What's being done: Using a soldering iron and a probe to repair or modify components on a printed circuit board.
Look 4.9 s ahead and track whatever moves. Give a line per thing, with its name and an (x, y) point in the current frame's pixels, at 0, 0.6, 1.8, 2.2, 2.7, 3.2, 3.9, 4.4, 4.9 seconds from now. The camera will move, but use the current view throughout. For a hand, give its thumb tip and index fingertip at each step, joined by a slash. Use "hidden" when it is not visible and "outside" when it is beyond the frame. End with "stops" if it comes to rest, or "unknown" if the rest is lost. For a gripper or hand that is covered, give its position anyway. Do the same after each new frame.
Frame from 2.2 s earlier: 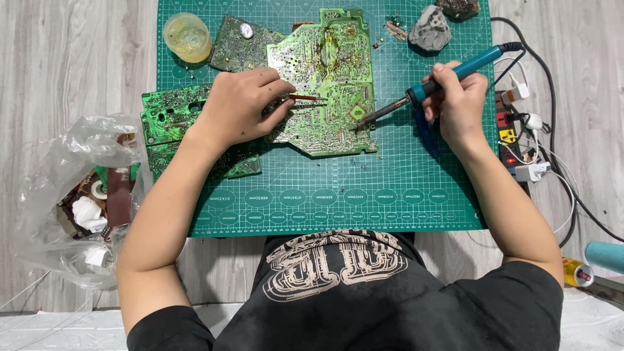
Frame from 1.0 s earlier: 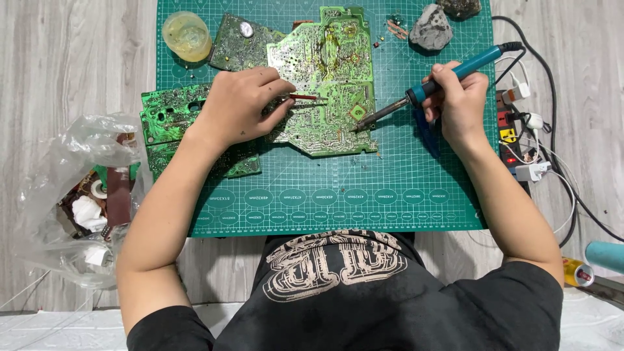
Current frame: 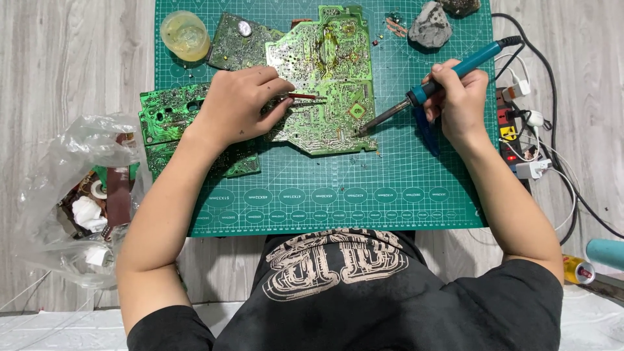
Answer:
right hand: (434, 65)/(436, 85) (430, 68)/(431, 89) (428, 69)/(428, 89) (427, 69)/(424, 88) (425, 68)/(423, 89) (427, 69)/(426, 88) (427, 69)/(426, 88) (428, 68)/(426, 88) (431, 66)/(422, 81)

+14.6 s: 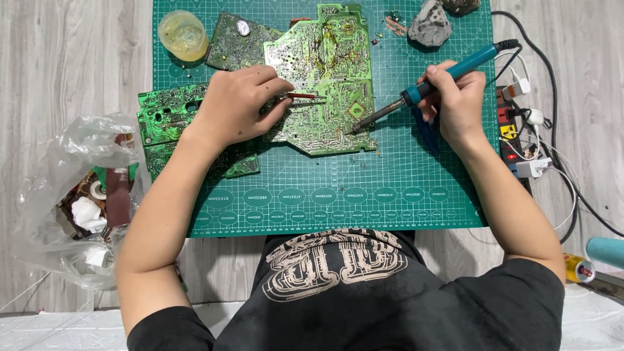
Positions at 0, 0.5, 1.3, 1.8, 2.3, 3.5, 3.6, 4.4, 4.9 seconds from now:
teal soldering iron: (425, 88) (426, 87) (426, 89) (425, 89) (427, 88) (436, 86) (434, 86) (441, 85) (446, 81)
red probe screwdriver with clear handle: (290, 95) (289, 94) (290, 95) (290, 95) (290, 95) (290, 99) (291, 106) (248, 46) (270, 79)
left hand: (290, 99)/(287, 91) (290, 99)/(287, 90) (290, 99)/(286, 91) (290, 98)/(287, 91) (289, 98)/(286, 91) (289, 102)/(286, 92) (295, 121)/(291, 99) (239, 77)/(234, 62) (251, 91)/(263, 56)
right hand: (429, 67)/(427, 85) (429, 66)/(427, 84) (428, 67)/(427, 86) (427, 68)/(425, 86) (428, 68)/(427, 87) (443, 63)/(442, 79) (438, 65)/(437, 81) (448, 65)/(448, 76) (455, 61)/(451, 73)

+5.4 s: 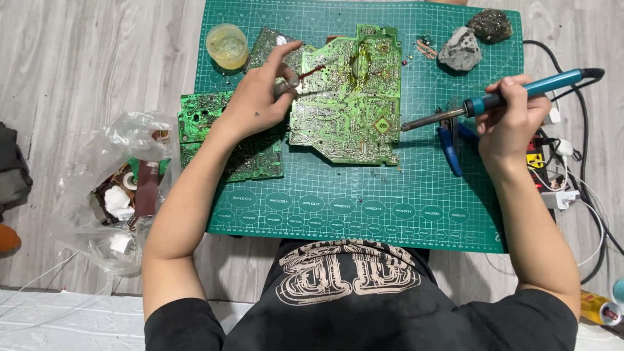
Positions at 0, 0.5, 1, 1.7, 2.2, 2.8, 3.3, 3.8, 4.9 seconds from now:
teal soldering iron: (492, 101) (510, 96) (519, 98) (514, 95) (508, 102) (475, 106) (477, 107) (489, 99) (461, 124)
red probe screwdriver with clear handle: (298, 78) (294, 69) stops
large light-green circuit board: (348, 98) (352, 92) (355, 90) (358, 91) stops
left hand: (287, 97)/(301, 43) (291, 93)/(302, 43) (294, 92)/(303, 42) (294, 92)/(306, 42) (298, 95)/(308, 44) stops
right hand: (507, 80)/(500, 93) (534, 78)/(516, 92) (548, 80)/(525, 93) (539, 78)/(521, 92) (530, 88)/(514, 96) (495, 99)/(478, 97) (500, 100)/(481, 97) (520, 96)/(494, 92) (485, 116)/(464, 116)

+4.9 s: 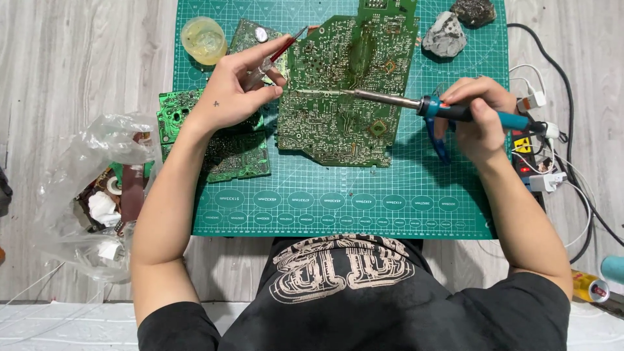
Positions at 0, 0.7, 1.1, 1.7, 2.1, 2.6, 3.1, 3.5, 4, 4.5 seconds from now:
teal soldering iron: (449, 111) (466, 108) (462, 106) (463, 105) (464, 106) (464, 105) (469, 104) (472, 104) stops
red probe screwdriver with clear handle: (272, 59) (274, 59) (274, 61) (274, 61) (277, 64) (279, 65) (282, 65) (280, 63) (275, 59) (274, 77)
large light-green circuit board: (345, 86) (345, 87) (340, 88) (339, 92) (337, 96) (335, 97) (333, 101) (334, 100) (335, 100) (331, 123)
left hand: (281, 89)/(289, 38) (280, 89)/(290, 39) (278, 90)/(290, 40) (277, 91)/(290, 42) (275, 91)/(289, 44) (275, 88)/(290, 40) (275, 89)/(291, 46) (277, 87)/(294, 52) (281, 87)/(287, 39) (292, 86)/(273, 104)
right hand: (472, 103)/(451, 103) (465, 87)/(467, 96) (457, 85)/(460, 96) (462, 83)/(463, 95) (460, 84)/(463, 96) (463, 84)/(464, 95) (468, 80)/(467, 93) (474, 80)/(474, 93) (479, 78)/(479, 92) (481, 76)/(480, 91)

